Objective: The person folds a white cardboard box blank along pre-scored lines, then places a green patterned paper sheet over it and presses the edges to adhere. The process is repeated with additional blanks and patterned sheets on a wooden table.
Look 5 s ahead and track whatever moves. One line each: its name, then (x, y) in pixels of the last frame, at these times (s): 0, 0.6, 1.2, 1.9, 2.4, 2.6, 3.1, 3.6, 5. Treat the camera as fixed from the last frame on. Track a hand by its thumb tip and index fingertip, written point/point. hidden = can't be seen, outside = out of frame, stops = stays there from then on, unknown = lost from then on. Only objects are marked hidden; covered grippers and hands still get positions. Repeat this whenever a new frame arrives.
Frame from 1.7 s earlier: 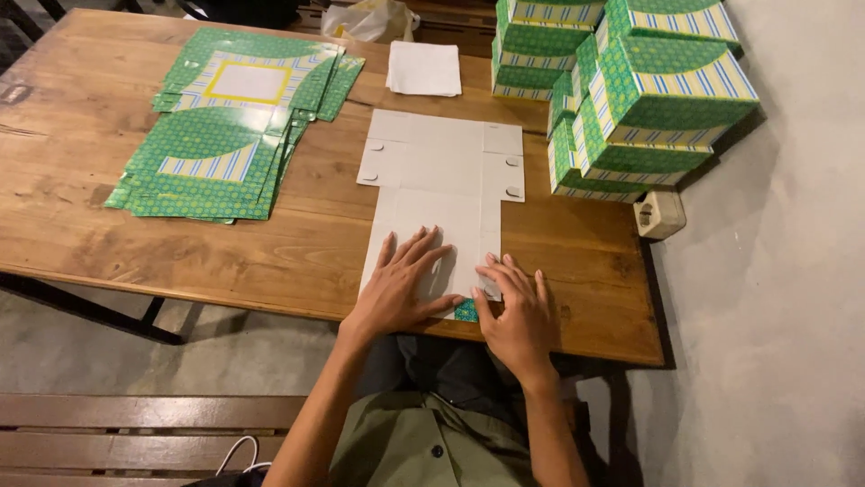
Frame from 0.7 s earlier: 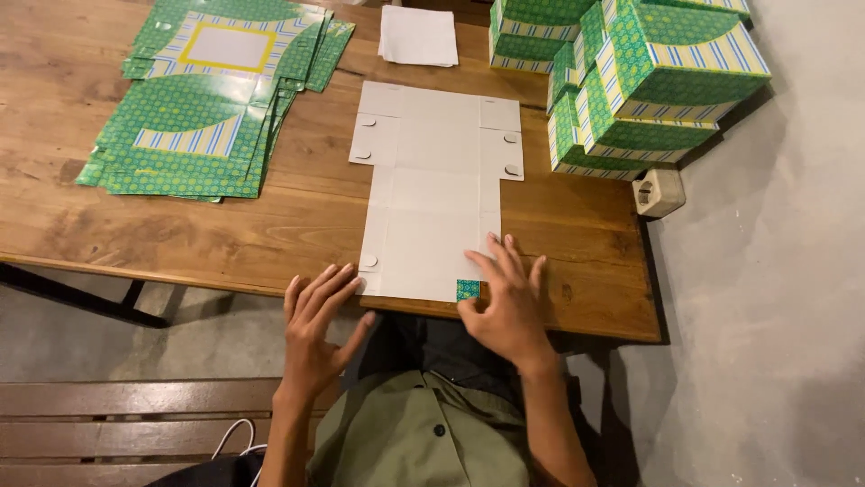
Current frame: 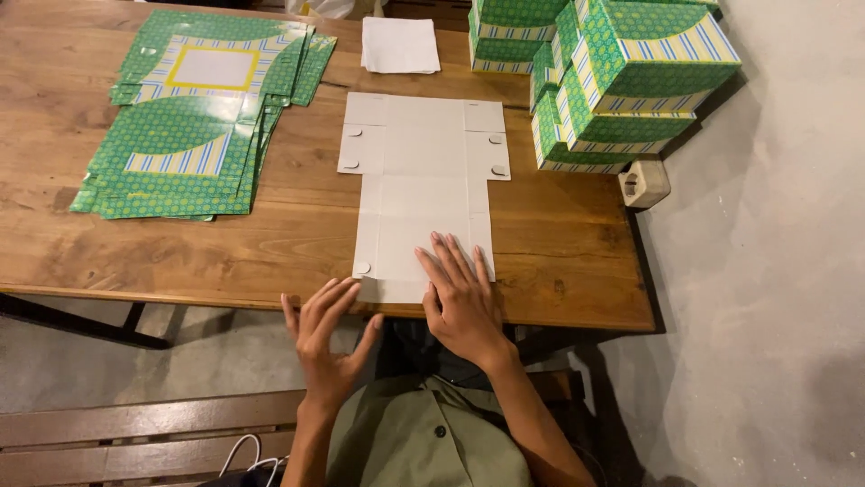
left hand: (378, 316)/(360, 289) (380, 286)/(387, 260) (383, 315)/(382, 247) (381, 279)/(378, 238) (380, 295)/(379, 239) (379, 300)/(378, 238) (380, 290)/(376, 236) (380, 314)/(384, 263) (422, 290)/(396, 263)
right hand: (429, 286)/(416, 248) (391, 291)/(415, 249) (387, 291)/(414, 250) (386, 290)/(414, 249) (387, 290)/(415, 250) (388, 290)/(414, 250) (397, 294)/(415, 252) (476, 300)/(444, 282) (463, 278)/(460, 270)

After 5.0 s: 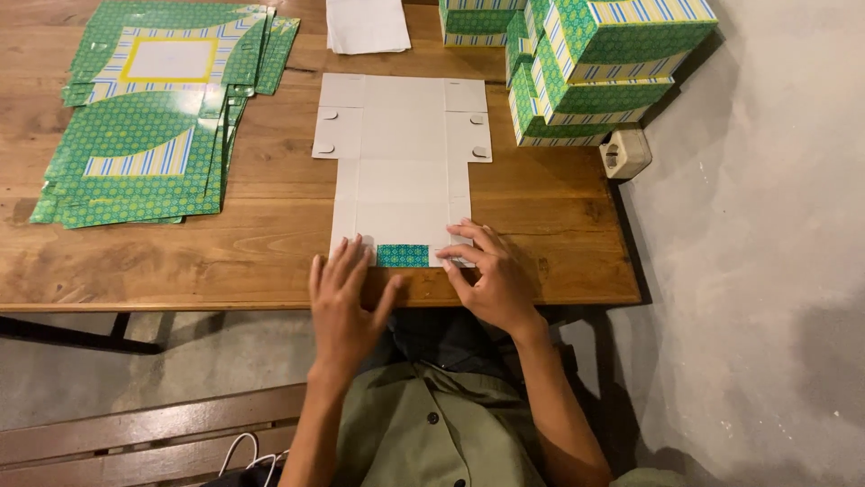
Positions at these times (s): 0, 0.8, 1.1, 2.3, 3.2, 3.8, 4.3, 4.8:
left hand: (402, 280)/(374, 254) (459, 313)/(435, 251) (447, 321)/(435, 252) (443, 328)/(435, 251) (437, 329)/(415, 255) (367, 273)/(339, 223) (359, 253)/(332, 212) (365, 239)/(339, 209)
right hand: (443, 265)/(439, 258) (451, 242)/(462, 216) (452, 233)/(461, 214) (455, 240)/(454, 206) (398, 257)/(401, 219) (374, 261)/(404, 215) stops

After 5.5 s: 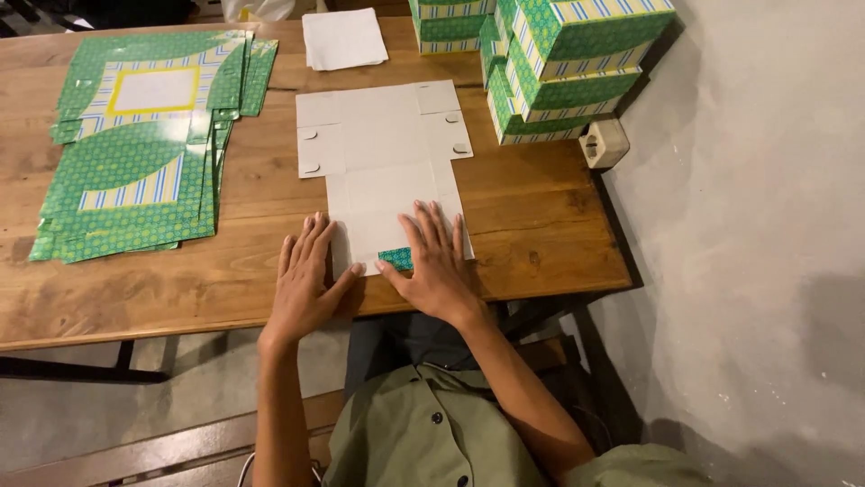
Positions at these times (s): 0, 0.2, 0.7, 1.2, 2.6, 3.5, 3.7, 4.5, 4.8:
white and green patterned cardboard box blank: (389, 183) (389, 183) (382, 192) (388, 199) (397, 211) stops
left hand: (364, 268)/(338, 224) (362, 253)/(333, 223) (393, 295)/(351, 249) (345, 310)/(370, 296) (468, 341)/(436, 237) (449, 273)/(440, 235) (448, 273)/(440, 234) (441, 268)/(439, 231) (440, 270)/(440, 233)
right hand: (375, 266)/(400, 219) (377, 265)/(400, 219) (403, 266)/(423, 219) (479, 275)/(468, 272) (456, 268)/(446, 264) (453, 280)/(465, 225) (450, 261)/(470, 212) (446, 259)/(476, 213) (449, 287)/(475, 226)

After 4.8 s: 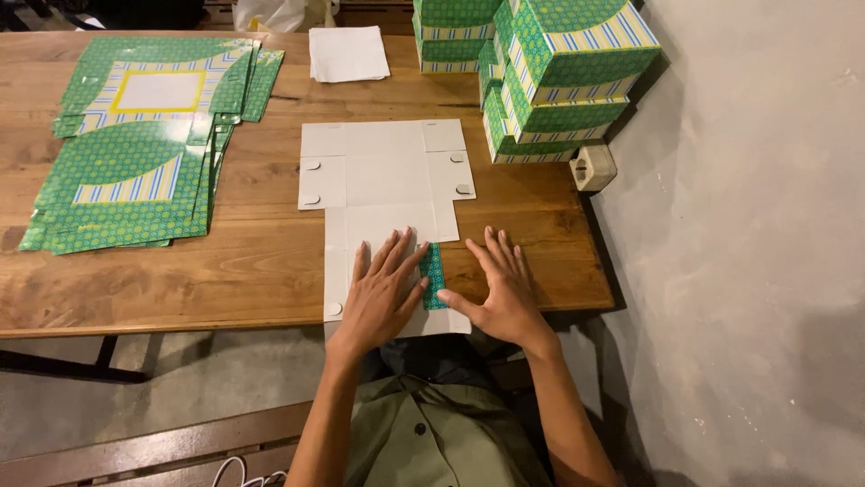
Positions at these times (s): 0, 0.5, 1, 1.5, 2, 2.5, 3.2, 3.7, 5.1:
left hand: (429, 281)/(430, 245) (430, 282)/(430, 245) (429, 282)/(422, 235) (402, 269)/(402, 230) (371, 306)/(326, 268) (379, 305)/(351, 260) (355, 297)/(336, 246) (354, 262)/(323, 220) (357, 283)/(318, 244)
right hand: (436, 298)/(466, 240) (429, 283)/(462, 234) (429, 239)/(462, 199) (432, 291)/(461, 217) (391, 278)/(386, 237) (388, 278)/(379, 233) (372, 285)/(364, 250) stops

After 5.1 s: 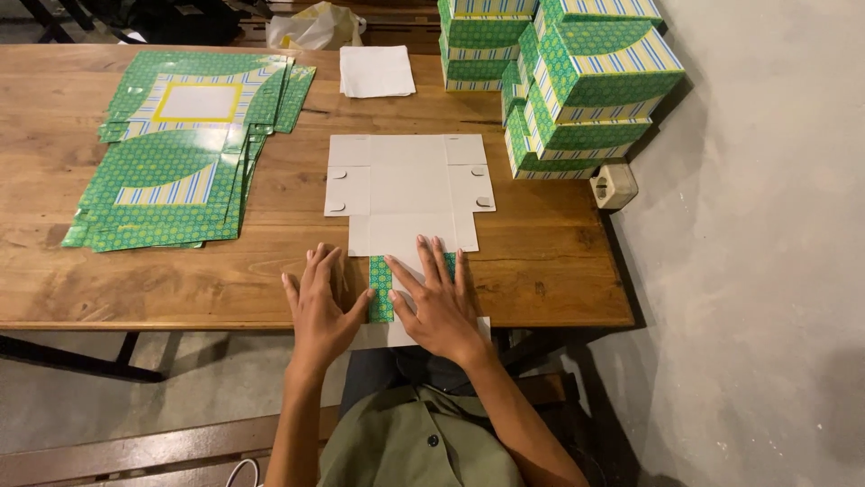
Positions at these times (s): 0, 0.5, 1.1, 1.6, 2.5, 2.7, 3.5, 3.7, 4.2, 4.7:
left hand: (376, 290)/(340, 250) (375, 252)/(337, 218) (375, 320)/(368, 240) (357, 297)/(361, 273) (360, 226)/(346, 209) (350, 233)/(344, 214) (372, 192)/(354, 175) (378, 186)/(363, 166) (387, 176)/(377, 168) (438, 201)/(430, 165)
right hand: (391, 292)/(386, 258) (389, 288)/(385, 255) (427, 281)/(404, 266) (481, 286)/(472, 282) (466, 219)/(480, 220) (469, 219)/(479, 217) (448, 192)/(458, 185) (442, 183)/(454, 168) (440, 182)/(433, 170) (436, 187)/(433, 154)

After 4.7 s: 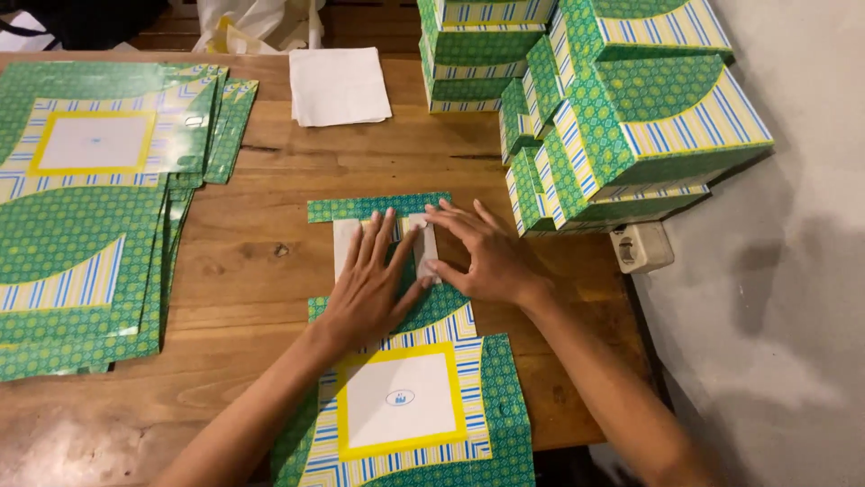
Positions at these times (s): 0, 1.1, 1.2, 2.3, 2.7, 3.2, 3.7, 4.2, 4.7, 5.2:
white and green patterned cardboard box blank: (395, 330) (391, 338) (392, 337) (404, 333) (405, 335) (406, 335) (405, 334) (411, 345) (418, 345) (424, 341)
left hand: (431, 284)/(419, 232) (425, 276)/(427, 238) (427, 275)/(427, 237) (435, 299)/(429, 240) (437, 302)/(428, 242) (434, 302)/(427, 242) (437, 304)/(428, 243) (432, 291)/(409, 207) (361, 256)/(358, 185) (360, 238)/(358, 207)
right hand: (427, 266)/(422, 219) (431, 270)/(436, 198) (432, 278)/(437, 198) (436, 219)/(433, 199) (435, 245)/(432, 201) (435, 293)/(434, 202) (435, 221)/(433, 201) (436, 268)/(424, 204) (429, 281)/(375, 254) (431, 278)/(378, 259)

